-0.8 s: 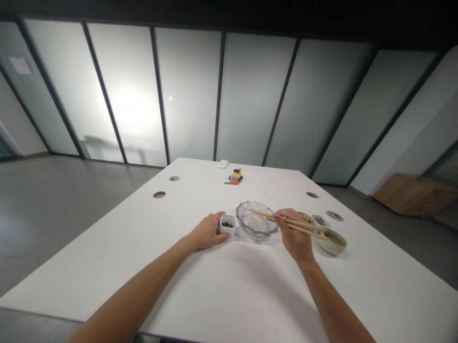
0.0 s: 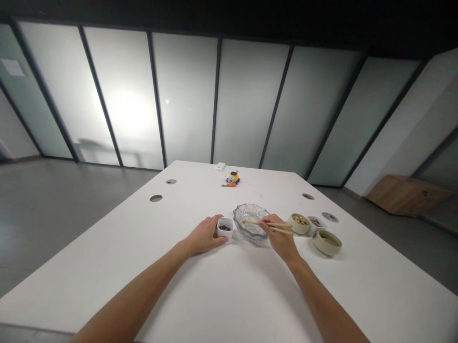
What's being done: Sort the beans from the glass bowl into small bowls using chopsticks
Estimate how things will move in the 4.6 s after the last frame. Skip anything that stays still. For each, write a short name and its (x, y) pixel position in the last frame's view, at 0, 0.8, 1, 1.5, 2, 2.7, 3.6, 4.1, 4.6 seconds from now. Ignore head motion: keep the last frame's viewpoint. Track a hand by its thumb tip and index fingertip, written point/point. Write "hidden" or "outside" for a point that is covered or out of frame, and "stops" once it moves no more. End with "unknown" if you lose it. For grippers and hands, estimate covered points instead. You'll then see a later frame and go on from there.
wooden chopsticks: (270, 226) (277, 229) (280, 224) (276, 224) (277, 224) (283, 224) (284, 221) (285, 243) (286, 268)
small white square cup of dark beans: (225, 228) (225, 228) (225, 228) (225, 228) (225, 228) (225, 228) (225, 228) (238, 237) (275, 260)
left hand: (225, 240)/(225, 221) (225, 241)/(225, 222) (224, 241)/(224, 221) (224, 240)/(224, 221) (224, 240)/(224, 220) (225, 241)/(225, 220) (225, 240)/(225, 220) (236, 254)/(238, 230) (276, 279)/(273, 250)
right hand: (259, 221)/(258, 226) (264, 218)/(261, 226) (269, 216)/(266, 222) (266, 218)/(265, 223) (266, 218)/(266, 225) (271, 215)/(269, 222) (272, 210)/(273, 224) (277, 225)/(271, 230) (272, 275)/(263, 244)

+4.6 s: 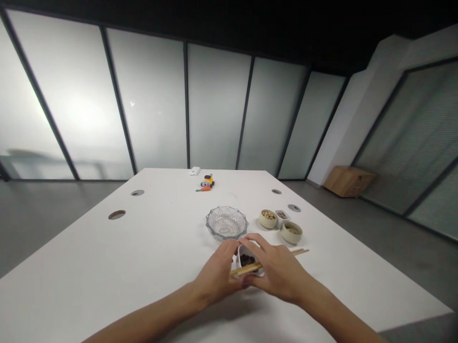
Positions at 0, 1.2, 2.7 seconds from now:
wooden chopsticks: (259, 265) (262, 228) (245, 221)
small white square cup of dark beans: (248, 260) hidden (278, 232)
clear glass bowl: (227, 224) (229, 226) (244, 222)
left hand: (251, 279)/(247, 250) (220, 239)/(213, 221) (203, 254)/(203, 238)
right hand: (247, 276)/(237, 246) (249, 222)/(251, 225) (204, 261)/(199, 244)

